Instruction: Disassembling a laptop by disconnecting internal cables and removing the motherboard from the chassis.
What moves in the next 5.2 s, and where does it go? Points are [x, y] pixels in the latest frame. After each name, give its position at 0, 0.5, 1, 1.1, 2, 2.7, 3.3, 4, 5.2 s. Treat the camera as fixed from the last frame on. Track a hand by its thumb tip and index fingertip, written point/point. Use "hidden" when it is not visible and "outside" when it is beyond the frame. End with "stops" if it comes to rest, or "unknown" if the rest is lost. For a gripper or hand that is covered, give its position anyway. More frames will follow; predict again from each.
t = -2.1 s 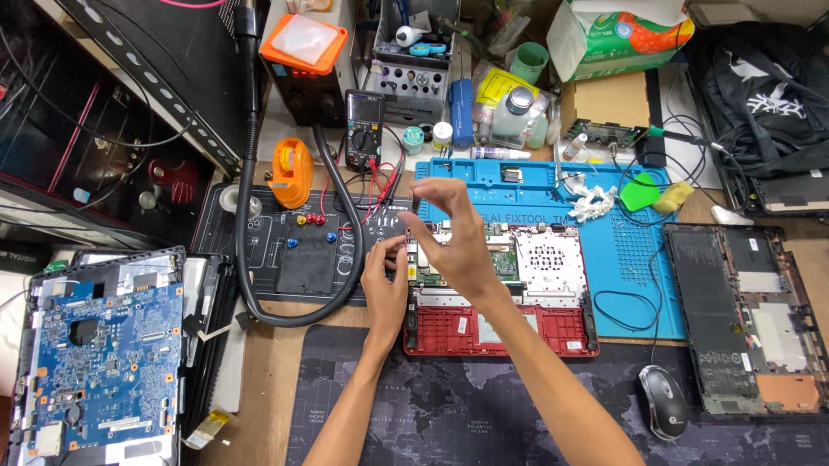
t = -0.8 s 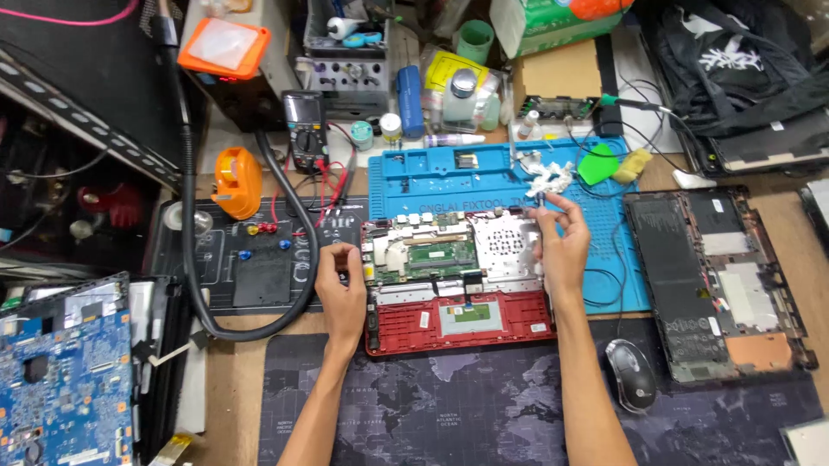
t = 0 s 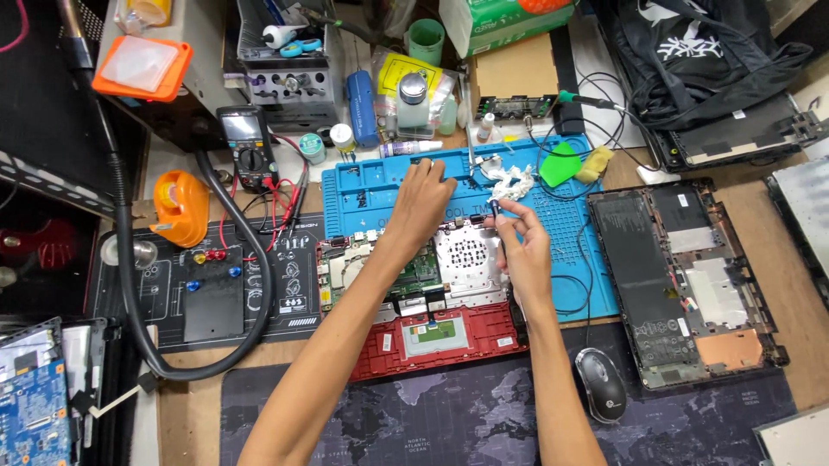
blue-capped precision screwdriver: [497, 217] [497, 217] [498, 217] [498, 217] [496, 218] [496, 218] [503, 212] [495, 204] [570, 192]
left hand: [443, 188]/[449, 191] [441, 189]/[451, 190] [454, 190]/[462, 191] [454, 188]/[462, 191] [427, 202]/[444, 195] [421, 207]/[440, 197] [412, 197]/[425, 193] [414, 192]/[426, 187] [471, 185]/[468, 178]
right hand: [500, 219]/[499, 204] [499, 218]/[498, 204] [498, 217]/[497, 203] [499, 218]/[498, 203] [499, 218]/[496, 203] [497, 220]/[496, 205] [503, 218]/[502, 205] [500, 211]/[508, 203] [591, 200]/[601, 196]

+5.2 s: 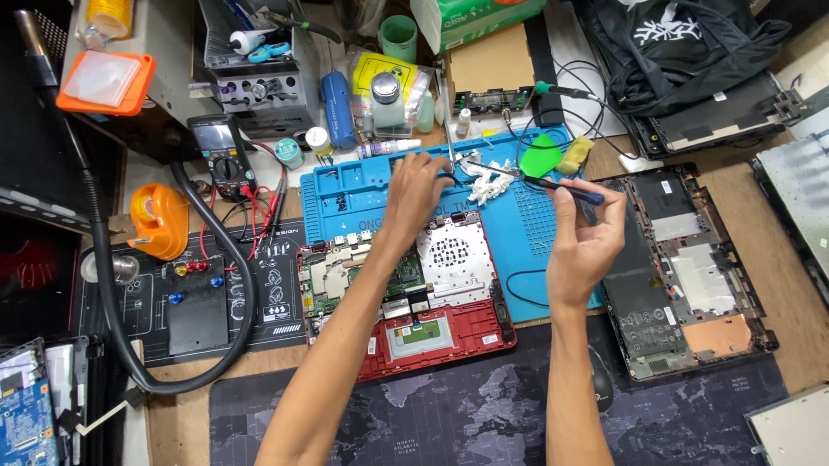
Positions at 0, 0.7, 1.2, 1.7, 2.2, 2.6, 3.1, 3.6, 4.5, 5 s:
blue-capped precision screwdriver: [544, 184] [528, 187] [526, 188] [523, 190] [524, 190] [524, 189] [526, 190] [526, 189] [527, 190] [512, 192]
left hand: [452, 181]/[448, 173] [410, 203]/[421, 199] [411, 202]/[418, 195] [410, 198]/[420, 190] [407, 196]/[419, 188] [406, 195]/[416, 192] [412, 196]/[419, 194] [409, 198]/[418, 190] [408, 211]/[419, 191] [404, 212]/[416, 199]
right hand: [565, 191]/[575, 186] [549, 194]/[558, 187] [546, 194]/[554, 188] [543, 196]/[551, 189] [544, 195]/[552, 189] [544, 196]/[552, 189] [546, 196]/[554, 189] [546, 196]/[554, 189] [548, 196]/[556, 189] [533, 197]/[541, 190]

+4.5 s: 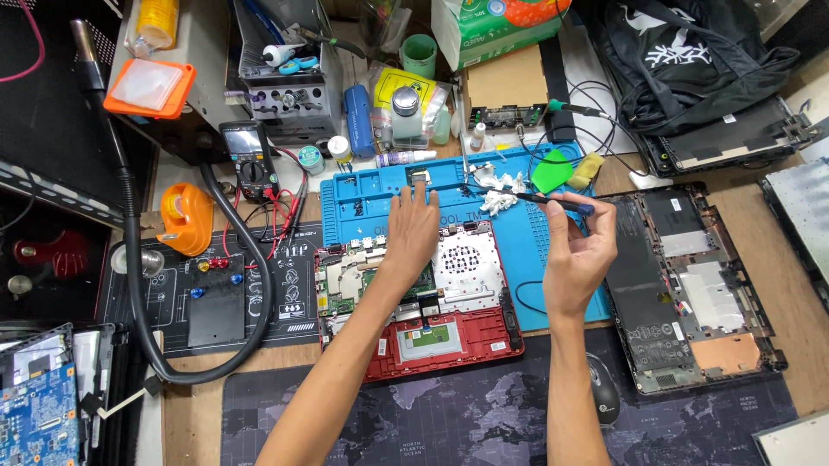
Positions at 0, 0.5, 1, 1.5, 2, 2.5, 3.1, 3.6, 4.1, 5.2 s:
blue-capped precision screwdriver: [539, 199] [525, 201] [491, 211] [394, 232] [210, 134] [209, 116] [233, 121] stops
left hand: [422, 218]/[434, 199] [419, 219]/[430, 207] [321, 219]/[323, 237] [316, 235]/[325, 239] [324, 237]/[328, 243] [317, 235]/[330, 240] [323, 236]/[329, 240] [325, 236]/[332, 239] [324, 239]/[328, 238] [316, 293]/[310, 266]
right hand: [559, 206]/[567, 200] [545, 206]/[553, 200] [511, 212]/[527, 201] [409, 234]/[424, 223] [208, 142]/[201, 136] [213, 120]/[205, 117] [262, 157]/[275, 140] [262, 163]/[275, 137] [267, 191]/[280, 152] [425, 277]/[415, 266]

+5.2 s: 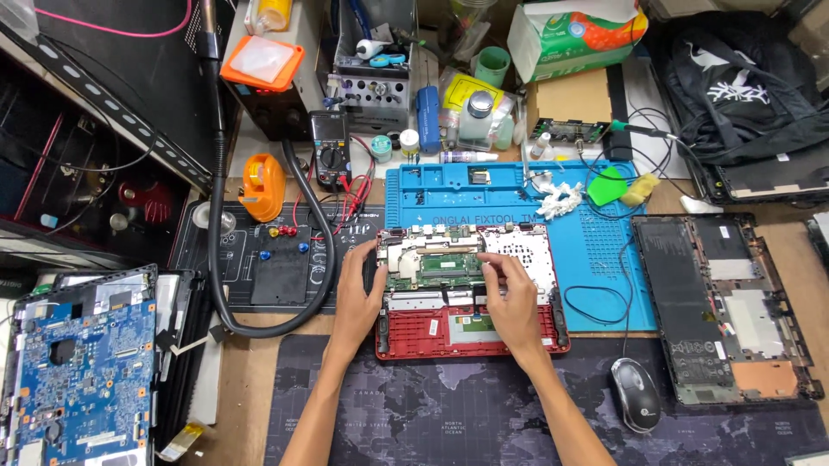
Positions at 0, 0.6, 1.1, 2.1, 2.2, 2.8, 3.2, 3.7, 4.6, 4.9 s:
green laptop motherboard: [434, 259] [435, 261] [432, 260] [433, 260] [433, 260] [433, 258] [430, 252] [430, 246] [425, 236] [426, 246]
left hand: [383, 268]/[379, 242] [385, 276]/[379, 257] [381, 274]/[377, 259] [376, 273]/[379, 253] [376, 274]/[380, 254] [375, 272]/[377, 249] [386, 268]/[374, 238] [391, 252]/[375, 229] [385, 243]/[369, 218] [382, 251]/[373, 231]
right hand: [485, 266]/[476, 255] [482, 270]/[477, 259] [480, 270]/[475, 257] [490, 269]/[484, 252] [490, 271]/[484, 253] [491, 270]/[482, 252] [491, 267]/[482, 250] [522, 237]/[521, 221] [505, 220]/[508, 213] [515, 214]/[512, 204]

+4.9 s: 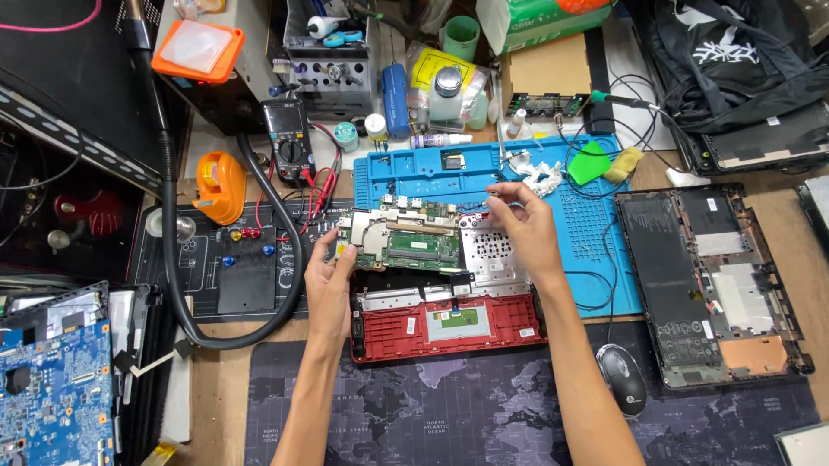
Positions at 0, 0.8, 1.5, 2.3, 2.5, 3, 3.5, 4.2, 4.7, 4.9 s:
green laptop motherboard: [402, 238] [404, 239] [397, 218] [411, 240] [392, 244] [427, 293] [438, 315] [501, 266] [656, 246] [657, 246]
left hand: [351, 249]/[341, 228] [352, 254]/[344, 233] [339, 252]/[330, 233] [359, 253]/[374, 261] [336, 255]/[354, 254] [384, 267]/[398, 270] [394, 274]/[419, 305] [389, 278]/[394, 306] [471, 295]/[464, 311] [479, 294]/[469, 310]
right hand: [489, 201]/[486, 190] [462, 215]/[460, 214] [481, 214]/[468, 227] [465, 224]/[459, 233] [467, 221]/[452, 222] [425, 358]/[430, 268] [443, 365]/[446, 290] [489, 312]/[516, 250] [619, 269]/[676, 245] [623, 267]/[677, 247]

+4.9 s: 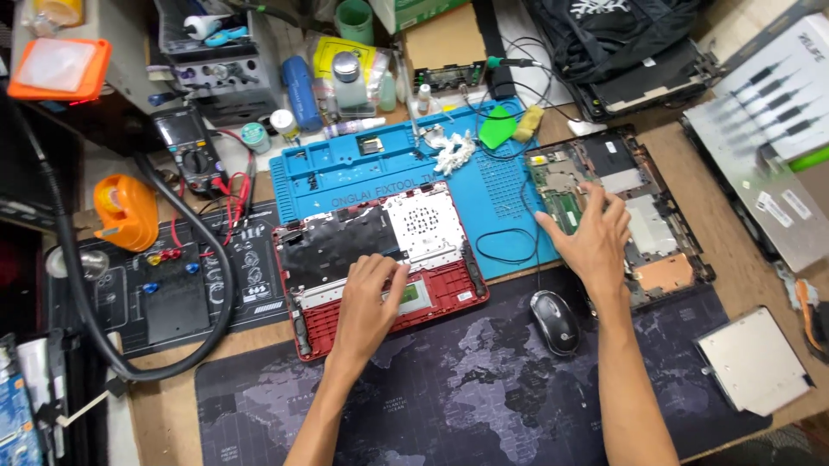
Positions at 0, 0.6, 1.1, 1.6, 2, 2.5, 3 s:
red laptop chassis: [380, 268] [378, 268] [373, 269] [365, 249] stops
left hand: [406, 267]/[401, 285] [311, 279]/[319, 289] [285, 289]/[282, 271] [276, 258]/[267, 240] [328, 270]/[325, 255] [366, 280]/[366, 271] [327, 276]/[330, 269]
right hand: [540, 217]/[583, 190] [461, 256]/[463, 230] [443, 266]/[445, 242] [452, 252]/[445, 238] [432, 259]/[435, 243] [378, 280]/[382, 275] [363, 248]/[365, 247]

